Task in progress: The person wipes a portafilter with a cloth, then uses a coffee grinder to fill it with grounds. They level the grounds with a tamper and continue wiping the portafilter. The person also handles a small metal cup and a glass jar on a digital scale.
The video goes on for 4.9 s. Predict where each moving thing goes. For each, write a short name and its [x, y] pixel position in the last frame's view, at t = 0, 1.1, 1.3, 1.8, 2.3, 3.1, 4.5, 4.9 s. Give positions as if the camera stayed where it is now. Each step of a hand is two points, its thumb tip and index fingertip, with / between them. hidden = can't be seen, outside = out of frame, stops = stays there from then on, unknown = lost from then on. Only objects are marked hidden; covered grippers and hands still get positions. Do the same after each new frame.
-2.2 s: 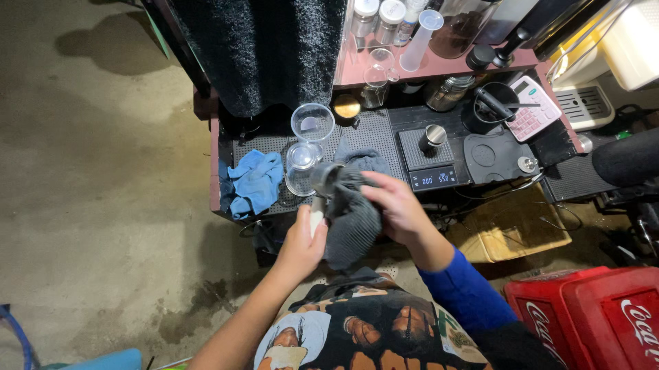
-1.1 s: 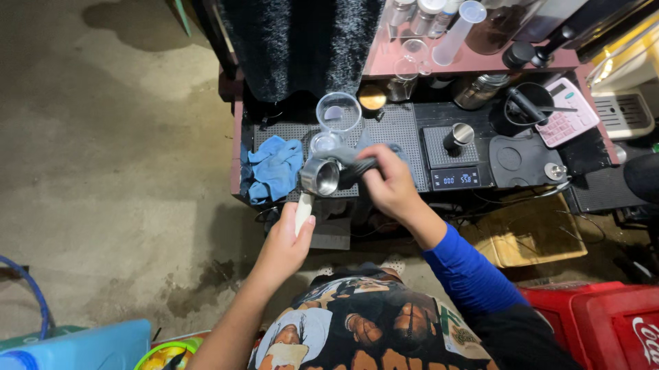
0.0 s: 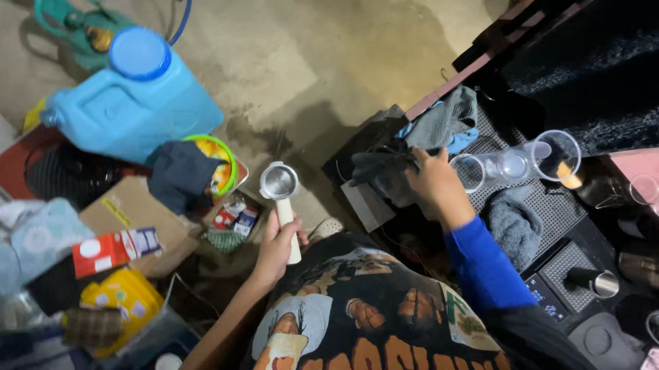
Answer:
steel portafilter with white handle: [282, 197] [108, 215] [106, 198] [105, 190] [9, 266] outside [324, 219] [405, 265]
dark gray ribbed cloth: [385, 173] [73, 229] [24, 203] [212, 177] [75, 156] [148, 222] stops
navy blue cloth: [182, 175] [182, 175] [182, 175] [172, 165] [146, 241] [114, 301] [347, 201] [415, 244]
left hand: [298, 222]/[295, 218] [136, 217]/[132, 219] [137, 202]/[129, 205] [119, 197]/[108, 194] [45, 285]/[43, 278] [33, 354]/[29, 349] [312, 254]/[307, 243] [383, 295]/[379, 275]
right hand: [409, 171]/[414, 151] [201, 145]/[205, 151] [130, 157]/[152, 140] [253, 162]/[260, 157] [172, 119]/[187, 131] [88, 267]/[70, 247] [349, 256]/[353, 241] [479, 301]/[461, 272]

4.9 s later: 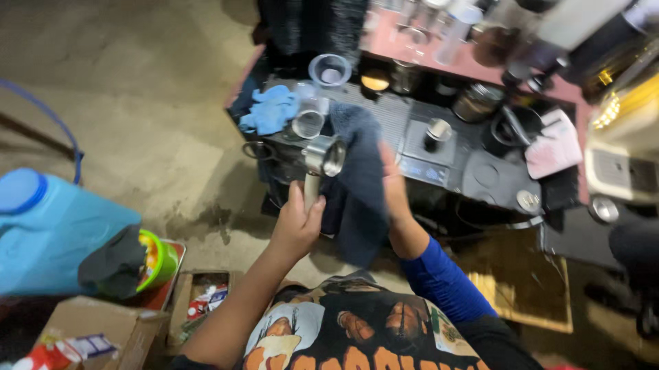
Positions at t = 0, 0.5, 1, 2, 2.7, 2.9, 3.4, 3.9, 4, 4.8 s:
steel portafilter with white handle: [319, 168] [369, 195] [351, 226] [352, 214] [333, 250] [352, 215] [369, 220] [361, 198] [346, 188] [276, 147]
navy blue cloth: [359, 180] [376, 229] [387, 203] [391, 202] [350, 238] [362, 229] [385, 235] [376, 215] [366, 210] [303, 112]
left hand: [319, 200]/[310, 191] [345, 219]/[343, 197] [336, 249]/[326, 234] [339, 242]/[341, 234] [325, 267]/[321, 256] [336, 244]/[324, 231] [356, 250]/[352, 234] [350, 231]/[343, 218] [335, 219]/[329, 206] [261, 171]/[253, 157]
right hand: [375, 147]/[356, 141] [379, 198]/[373, 183] [378, 230]/[387, 220] [397, 229]/[393, 209] [360, 255]/[360, 242] [374, 209]/[371, 192] [381, 223]/[387, 203] [382, 200]/[381, 189] [359, 193]/[366, 174] [301, 149]/[301, 128]

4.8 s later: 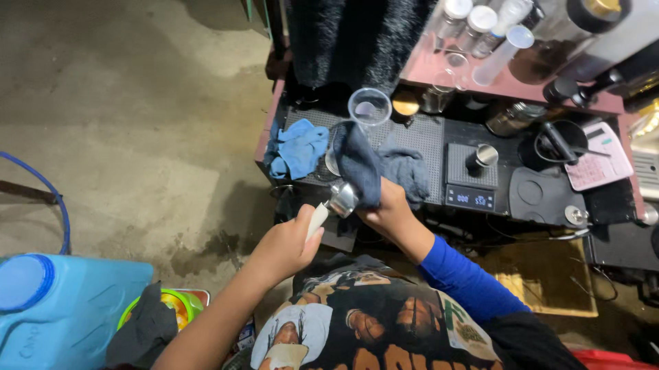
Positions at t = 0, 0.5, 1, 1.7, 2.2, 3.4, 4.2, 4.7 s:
steel portafilter with white handle: [334, 206] [317, 185] [293, 180] [255, 205] [240, 203] [434, 170] [582, 230] [599, 227]
navy blue cloth: [357, 164] [364, 237] [339, 207] [267, 173] [252, 179] [280, 132] stops
gray-blue terry towel: [405, 172] [405, 172] [405, 172] [405, 172] [405, 172] [405, 172] [375, 160] [380, 142]
left hand: [321, 233]/[310, 218] [302, 204]/[290, 183] [287, 215]/[276, 200] [271, 228]/[267, 219] [255, 220]/[249, 218] [431, 194]/[425, 182] [357, 160]/[365, 142] [452, 193]/[448, 147]
right hand: [356, 203]/[357, 182] [344, 213]/[335, 204] [315, 182]/[307, 168] [268, 206]/[252, 179] [275, 195]/[255, 162] [423, 182]/[425, 176] [576, 241]/[579, 246] [612, 196]/[618, 191]

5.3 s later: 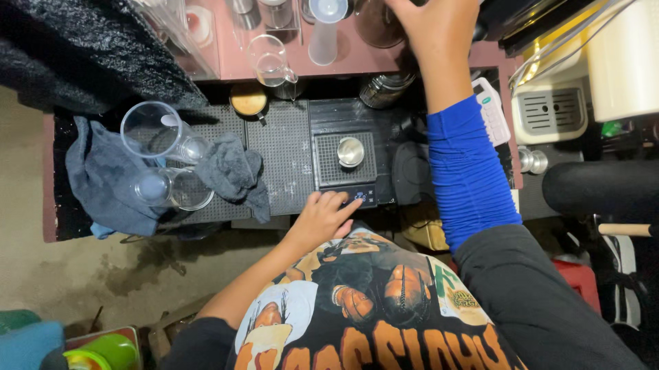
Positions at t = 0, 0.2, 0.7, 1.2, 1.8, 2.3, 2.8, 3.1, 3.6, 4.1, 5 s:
glass jar of coffee grounds: [382, 23] [385, 30] [343, 143] [305, 225] [291, 187] [312, 149] [333, 163] [335, 156] [326, 162] [299, 179] [304, 181]
black jar lid with gold button: [417, 27] [412, 54] [400, 130] [330, 221] [431, 170] [441, 178] stops
long-handled spoon: hidden hidden hidden hidden [300, 188] [319, 182] [339, 176] [360, 153] [368, 151] [385, 154] [381, 151]
left hand: [349, 223]/[357, 201] [365, 226]/[373, 204] [343, 211]/[293, 135] [298, 259]/[302, 197] [296, 225]/[271, 156] [321, 189]/[338, 134] [320, 197]/[330, 126] [324, 196]/[326, 118] [319, 200]/[319, 126] [297, 217]/[287, 148] [300, 218]/[291, 150]
right hand: outside [400, 3]/[435, 2] [371, 197]/[429, 121] [320, 249]/[319, 195] [414, 180]/[451, 166] [340, 180]/[344, 162] [352, 188]/[345, 177] [390, 143]/[378, 146] [407, 139]/[396, 143] [418, 144]/[410, 147] [410, 143]/[403, 146]

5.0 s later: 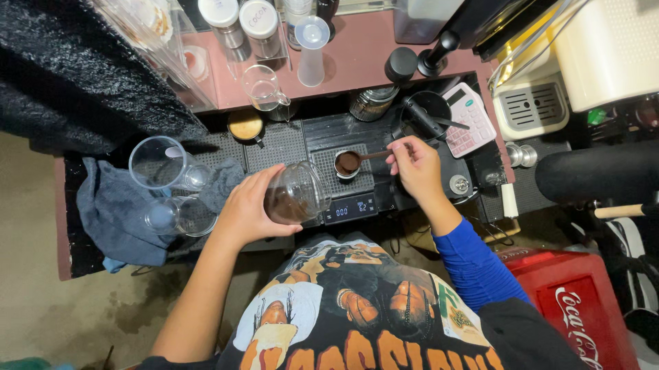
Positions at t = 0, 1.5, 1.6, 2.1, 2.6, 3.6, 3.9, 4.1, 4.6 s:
glass jar of coffee grounds: [297, 193] [302, 193] [302, 194] [302, 186] [289, 203] [264, 157] [268, 168] [271, 170] [287, 187]
black jar lid with gold button: [422, 175] [422, 175] [422, 175] [422, 175] [422, 175] [411, 176] [407, 175] [317, 156] [277, 167]
long-handled spoon: [369, 156] [366, 168] [367, 165] [325, 199] [296, 204] [272, 163] [279, 166] [274, 163] hidden
left hand: [297, 230]/[281, 165] [304, 229]/[288, 164] [303, 229]/[288, 164] [310, 220]/[289, 157] [292, 239]/[280, 168] [295, 193]/[246, 142] [299, 195]/[244, 147] [268, 197]/[225, 144] [251, 151]/[248, 135]
right hand: [395, 145]/[389, 149] [379, 160]/[377, 161] [386, 157]/[383, 158] [355, 187]/[350, 183] [302, 222]/[292, 210] [390, 187]/[434, 161] [384, 191]/[409, 143] [306, 189]/[339, 136] [300, 143]/[293, 134]

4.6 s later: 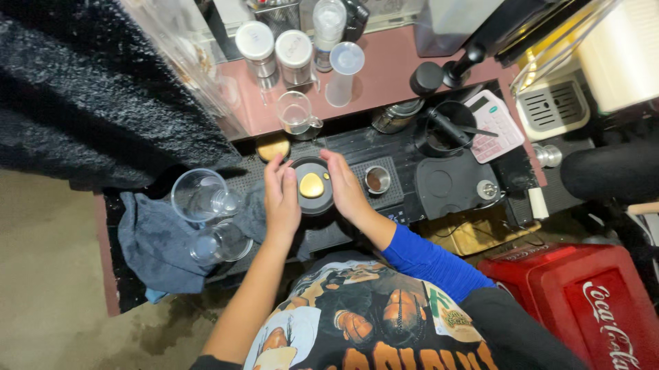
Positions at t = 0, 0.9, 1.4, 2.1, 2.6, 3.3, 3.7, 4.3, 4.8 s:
steel portafilter with white handle: [535, 179] [535, 179] [535, 179] [535, 179] [535, 179] [525, 185] [511, 182] [493, 198] [422, 192]
glass jar of coffee grounds: [313, 200] [311, 201] [341, 169] [377, 63] stops
black jar lid with gold button: [312, 186] [310, 185] [360, 164] [439, 17] stops
small metal dosing cup: [377, 180] [377, 180] [377, 180] [377, 180] [420, 188] [641, 302] [638, 314] [530, 221] [463, 190]
left hand: [286, 173]/[279, 157] [305, 186]/[296, 163] [286, 187]/[292, 144] [378, 209]/[354, 166] [419, 198]/[414, 178] [547, 228]/[524, 212] [538, 208]/[515, 194] [491, 222]/[479, 210] [422, 215]/[414, 216]
right hand: [332, 161]/[322, 152] [315, 185]/[313, 160] [345, 204]/[389, 127] [398, 62]/outside [418, 199]/[430, 174] [626, 301]/outside [628, 309]/outside [521, 227]/[548, 210] [457, 206]/[477, 178]

